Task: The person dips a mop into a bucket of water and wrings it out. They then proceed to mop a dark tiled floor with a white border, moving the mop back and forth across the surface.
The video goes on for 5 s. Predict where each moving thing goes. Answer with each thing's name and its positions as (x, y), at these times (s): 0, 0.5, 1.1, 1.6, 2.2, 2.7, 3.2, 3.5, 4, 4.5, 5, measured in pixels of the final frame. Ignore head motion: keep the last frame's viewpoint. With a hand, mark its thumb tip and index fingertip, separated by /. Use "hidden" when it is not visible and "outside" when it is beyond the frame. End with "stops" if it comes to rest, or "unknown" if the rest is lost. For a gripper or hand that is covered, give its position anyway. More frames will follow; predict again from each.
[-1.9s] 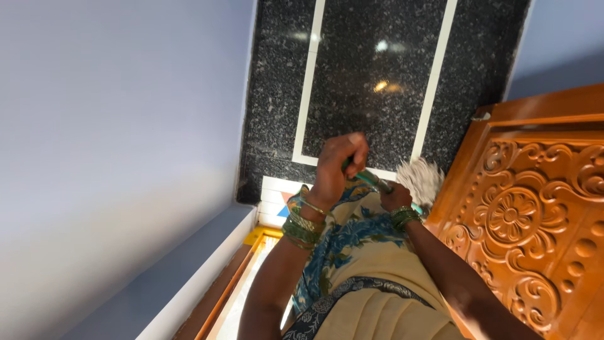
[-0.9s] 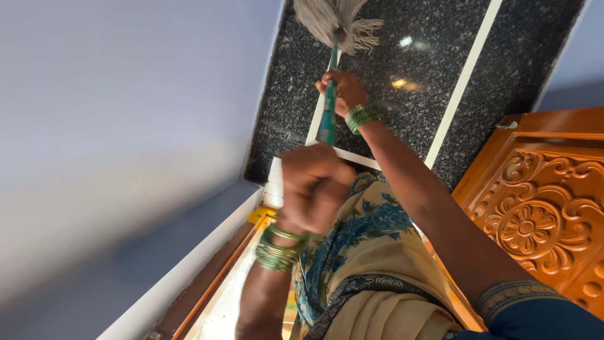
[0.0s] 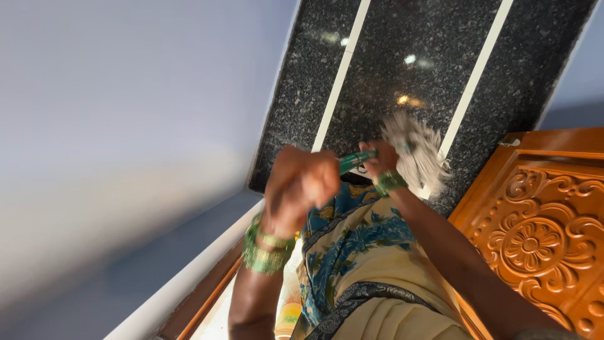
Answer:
string mop with teal handle: (368, 156) (309, 131) (282, 212) (363, 73) (363, 155) (387, 252) (435, 160) (412, 195) (378, 307) (419, 257) (393, 277)
left hand: (316, 179)/(325, 195) (346, 232)/(336, 248) (401, 286)/(367, 298) (460, 140)/(441, 162) (576, 244)/(524, 265) outside (498, 279)/(490, 280) (475, 333)/(472, 330) outside outside outside
right hand: (364, 145)/(367, 153) (309, 119)/(312, 106) (287, 210)/(288, 205) (357, 69)/(355, 70) (344, 145)/(342, 140) (367, 230)/(366, 228) (418, 140)/(419, 135) (398, 165)/(405, 164) (358, 274)/(358, 270) (410, 219)/(405, 214) (376, 231)/(382, 228)

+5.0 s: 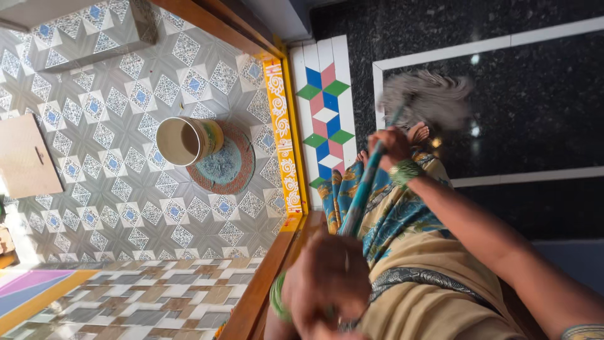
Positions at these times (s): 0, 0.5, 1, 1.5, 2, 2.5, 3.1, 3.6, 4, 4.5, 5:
string mop with teal handle: (376, 156) (314, 149) (316, 234) (322, 167) (340, 139) (430, 139) (333, 144) (311, 183) (318, 224) (325, 137) (378, 148)
left hand: (373, 314)/(340, 296) (385, 296)/(360, 305) (362, 304)/(338, 319) (393, 326)/(374, 330) (464, 326)/(420, 308) (415, 285)/(401, 278) (414, 329)/(385, 320) outside (353, 324)/(342, 331) (424, 305)/(388, 298) (352, 317)/(342, 306)
right hand: (371, 141)/(376, 145) (309, 139)/(314, 139) (319, 235)/(319, 232) (319, 165)/(317, 159) (328, 128)/(328, 127) (420, 124)/(423, 123) (324, 125)/(326, 125) (311, 179)/(315, 174) (321, 221)/(318, 214) (316, 123)/(317, 123) (373, 136)/(377, 133)

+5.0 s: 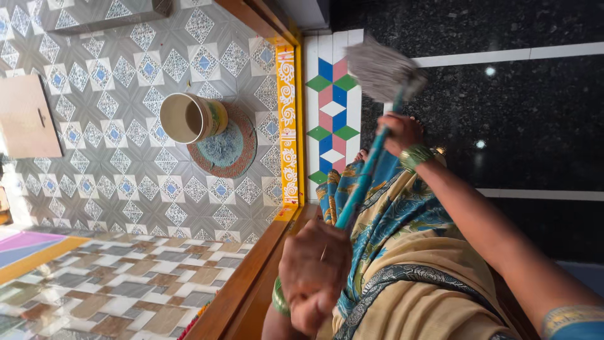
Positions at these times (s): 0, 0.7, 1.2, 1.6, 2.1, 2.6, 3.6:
string mop with teal handle: (380, 140) (376, 139) (320, 189) (328, 206) (362, 122) (496, 102) (377, 106)
left hand: (333, 301)/(325, 291) (371, 329)/(340, 307) outside (356, 339)/(330, 330) (495, 324)/(457, 304) (480, 200)/(454, 217) (515, 188)/(491, 189)
right hand: (377, 130)/(382, 127) (369, 122)/(369, 127) (317, 186)/(316, 179) (326, 210)/(324, 204) (349, 115)/(344, 112) (476, 92)/(475, 88) (332, 115)/(337, 105)

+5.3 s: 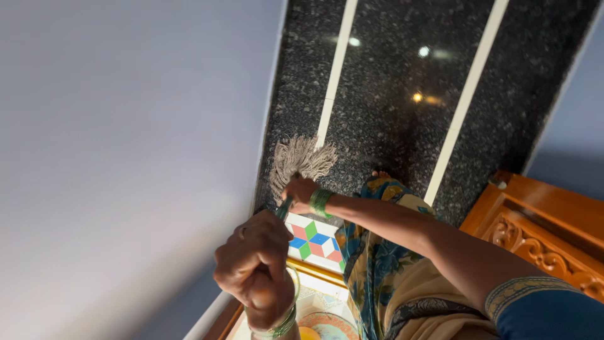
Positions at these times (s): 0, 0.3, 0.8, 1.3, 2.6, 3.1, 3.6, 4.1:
string mop with teal handle: (287, 203) (336, 144) (417, 83) (287, 154) (515, 165) (470, 228) (555, 136) (531, 102)
left hand: (268, 269)/(262, 284) (336, 269)/(325, 279) (348, 148)/(355, 161) (188, 287)/(212, 271) (523, 116)/(481, 146) (560, 148)/(528, 180) outside/(505, 196) (570, 145)/(522, 164)
right hand: (286, 207)/(295, 203) (327, 154)/(328, 143) (407, 89)/(414, 70) (286, 147)/(293, 146) (457, 156)/(469, 155) (431, 220)/(431, 229) (495, 118)/(491, 122) (470, 87)/(479, 83)

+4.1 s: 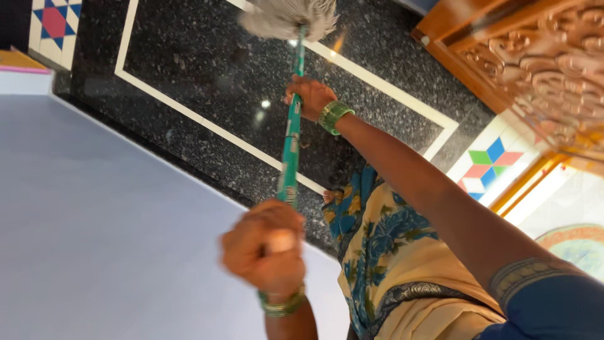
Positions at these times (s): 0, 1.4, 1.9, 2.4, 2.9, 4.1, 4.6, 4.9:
string mop with teal handle: (295, 106) (238, 207) (254, 235) (337, 234) (213, 271) (151, 104) (283, 163) (337, 185)
left hand: (273, 220)/(288, 241) outside outside (222, 270)/(245, 285) outside (53, 227)/(94, 233) (128, 185)/(154, 200) (225, 160)/(242, 184)
right hand: (291, 104)/(291, 95) (246, 171)/(251, 169) (276, 195)/(277, 187) (352, 203)/(359, 196) (231, 237)/(244, 239) (194, 96)/(196, 89) (322, 141)/(333, 141) (364, 172)/(376, 172)

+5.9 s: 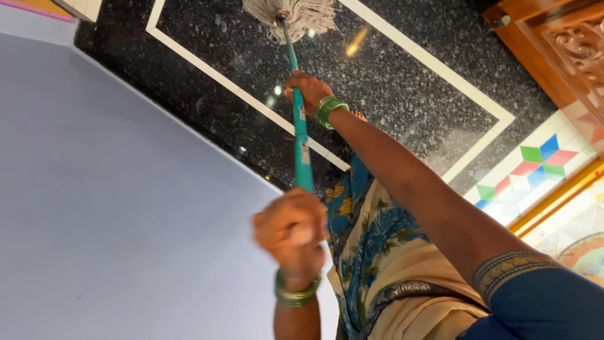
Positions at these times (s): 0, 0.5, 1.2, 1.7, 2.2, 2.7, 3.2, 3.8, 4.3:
string mop with teal handle: (298, 102) (423, 145) (373, 157) (263, 140) (319, 175) (443, 189) (338, 168) (289, 165) (401, 196)
left hand: (302, 213)/(313, 231) (305, 141)/(323, 171) (222, 251)/(275, 250) (311, 250)/(306, 270) (156, 322)/(185, 333) (360, 175)/(369, 199) (269, 332)/(290, 326) (296, 313)/(300, 319) (298, 229)/(315, 248)
right hand: (289, 93)/(292, 89) (411, 142)/(410, 135) (366, 142)/(375, 148) (262, 134)/(264, 131) (319, 152)/(324, 149) (437, 173)/(444, 174) (335, 136)/(339, 141) (285, 143)/(290, 139) (405, 177)/(405, 171)

